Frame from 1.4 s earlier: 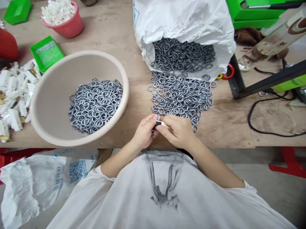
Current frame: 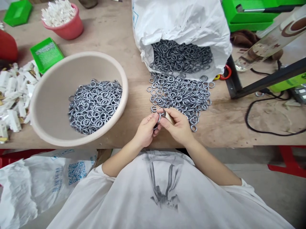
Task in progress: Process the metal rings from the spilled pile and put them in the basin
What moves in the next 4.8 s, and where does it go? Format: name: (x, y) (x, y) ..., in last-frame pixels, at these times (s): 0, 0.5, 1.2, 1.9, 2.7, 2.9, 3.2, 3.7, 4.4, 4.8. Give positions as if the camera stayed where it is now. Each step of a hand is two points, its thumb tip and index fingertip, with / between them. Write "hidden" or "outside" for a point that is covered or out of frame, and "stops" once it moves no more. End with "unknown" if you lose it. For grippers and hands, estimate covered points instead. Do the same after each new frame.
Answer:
small knife with pale handle: (168, 117) (160, 123) (153, 106) (164, 108) (168, 115) (162, 122) (160, 123) (165, 122) (172, 117) (167, 117)
handful of metal rings: (156, 125) (154, 126) (139, 127) (144, 118) (157, 125) (154, 124) (154, 125) (156, 121) (150, 121) (155, 128)
left hand: (162, 113)/(158, 122) (159, 113)/(156, 123) (143, 118)/(146, 116) (154, 113)/(152, 110) (161, 115)/(158, 124) (158, 113)/(155, 122) (159, 113)/(155, 123) (156, 115)/(155, 122) (161, 119)/(159, 114) (160, 118)/(158, 125)
right hand: (159, 117)/(157, 113) (155, 125)/(162, 130) (153, 109)/(155, 107) (156, 109)/(158, 114) (160, 117)/(163, 120) (159, 123)/(164, 129) (157, 126)/(163, 132) (155, 124)/(160, 124) (160, 118)/(168, 124) (158, 120)/(162, 120)

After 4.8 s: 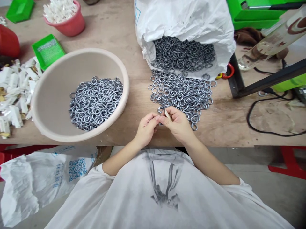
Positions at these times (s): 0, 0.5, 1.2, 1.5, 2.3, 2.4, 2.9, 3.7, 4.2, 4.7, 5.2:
small knife with pale handle: (168, 115) (169, 114) (170, 107) (153, 97) (164, 109) (166, 111) (163, 111) (160, 103) (157, 103) (162, 116) (157, 124)
handful of metal rings: (156, 126) (155, 122) (148, 126) (140, 126) (154, 126) (155, 126) (151, 125) (144, 128) (138, 126) (152, 130) (151, 128)
left hand: (161, 116)/(159, 123) (156, 110)/(156, 122) (152, 113)/(150, 126) (144, 114)/(141, 120) (160, 112)/(160, 121) (159, 111)/(160, 121) (154, 112)/(153, 122) (147, 115)/(148, 126) (141, 113)/(142, 120) (157, 115)/(155, 123) (156, 114)/(154, 123)
right hand: (158, 117)/(163, 118) (161, 116)/(165, 120) (163, 107)/(167, 112) (153, 101)/(154, 95) (155, 110)/(158, 113) (157, 110)/(158, 113) (156, 113)/(157, 116) (153, 104)/(157, 107) (148, 107)/(151, 112) (154, 118)/(155, 116) (153, 128)/(162, 132)

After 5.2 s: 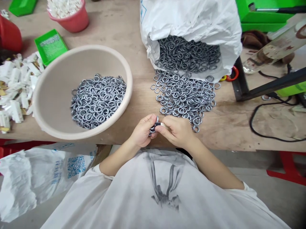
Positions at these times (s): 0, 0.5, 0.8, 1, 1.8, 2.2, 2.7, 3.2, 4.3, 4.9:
small knife with pale handle: (160, 124) (156, 97) (164, 97) (165, 109) (162, 121) (151, 110) (156, 96) (163, 117) (164, 109) (167, 97)
handful of metal rings: (153, 128) (147, 129) (141, 126) (148, 124) (154, 128) (144, 127) (140, 127) (150, 124) (152, 131) (138, 124)
left hand: (159, 114)/(156, 123) (153, 118)/(156, 121) (145, 118)/(145, 117) (151, 110)/(153, 115) (159, 115)/(155, 123) (151, 115)/(147, 123) (144, 119)/(147, 120) (152, 111)/(152, 118) (157, 118)/(154, 128) (139, 114)/(144, 116)
right hand: (155, 128)/(164, 132) (157, 100)/(159, 96) (154, 101)/(158, 105) (154, 110)/(158, 113) (156, 124)/(167, 130) (147, 111)/(153, 118) (156, 99)/(157, 99) (153, 117)/(156, 119) (160, 111)/(167, 121) (158, 99)/(160, 102)

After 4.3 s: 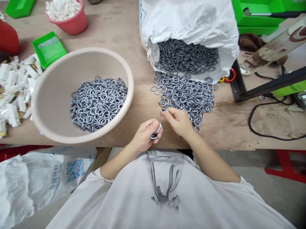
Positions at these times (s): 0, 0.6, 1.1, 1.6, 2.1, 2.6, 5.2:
small knife with pale handle: (165, 111) (167, 99) (168, 122) (168, 122) (175, 110) hidden hidden
handful of metal rings: (154, 133) (140, 126) (154, 128) (157, 130) (161, 139) hidden hidden
white sack of rings: (188, 32) (188, 32) (188, 32) (188, 32) (188, 32) (188, 32) outside
left hand: (159, 120)/(156, 130) (141, 116)/(145, 118) (160, 116)/(159, 119) (165, 119)/(162, 121) (170, 129)/(166, 131) (101, 92)/(103, 83) (198, 61)/(198, 57)
right hand: (162, 112)/(168, 123) (159, 100)/(161, 104) (159, 123)/(160, 122) (163, 125)/(166, 128) (171, 113)/(177, 123) (175, 110)/(177, 119) (216, 76)/(207, 82)

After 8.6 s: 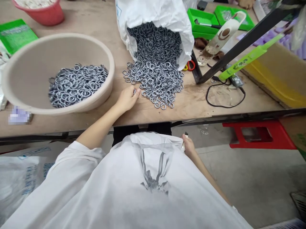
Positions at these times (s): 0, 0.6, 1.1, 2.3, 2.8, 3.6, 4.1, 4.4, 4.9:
small knife with pale handle: (185, 137) (162, 99) (155, 94) (148, 100) (138, 99) (139, 91) (143, 92) (138, 99) (142, 92)
handful of metal rings: (135, 92) (150, 99) (146, 91) (144, 94) (127, 102) (131, 94) (134, 98) (134, 97) (130, 103)
left hand: (140, 90)/(137, 95) (150, 93)/(151, 101) (147, 88)/(147, 99) (146, 88)/(144, 103) (127, 99)/(129, 100) (132, 91)/(135, 97) (135, 90)/(135, 101) (136, 90)/(134, 101) (134, 96)/(136, 98)
right hand: (184, 134)/(183, 142) (150, 101)/(149, 97) (144, 97)/(142, 93) (146, 98)/(153, 107) (137, 100)/(138, 99) (132, 91)/(134, 97) (136, 91)/(140, 99) (134, 100)/(143, 107) (141, 95)/(143, 93)

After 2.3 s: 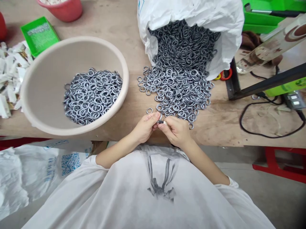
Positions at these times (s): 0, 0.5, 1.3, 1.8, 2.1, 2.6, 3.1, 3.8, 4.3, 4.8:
small knife with pale handle: (163, 122) (151, 111) (154, 109) (158, 113) (151, 120) (156, 103) (159, 115) (154, 121) (154, 102) (156, 120)
handful of metal rings: (160, 118) (138, 119) (143, 112) (146, 118) (147, 118) (142, 122) (146, 122) (147, 124) (133, 123) (147, 119)
left hand: (164, 114)/(157, 125) (139, 117)/(141, 115) (145, 111)/(148, 114) (149, 111)/(147, 121) (151, 111)/(146, 120) (147, 117)/(149, 116) (151, 111)/(151, 117) (153, 112)/(149, 122) (138, 118)/(138, 123) (151, 111)/(153, 115)
right hand: (161, 122)/(167, 129) (150, 113)/(151, 110) (145, 109)/(147, 114) (150, 114)/(154, 119) (146, 124)/(155, 128) (155, 107)/(158, 104) (149, 117)/(151, 117) (149, 125)/(157, 130) (154, 105)/(156, 103) (151, 121)/(150, 120)

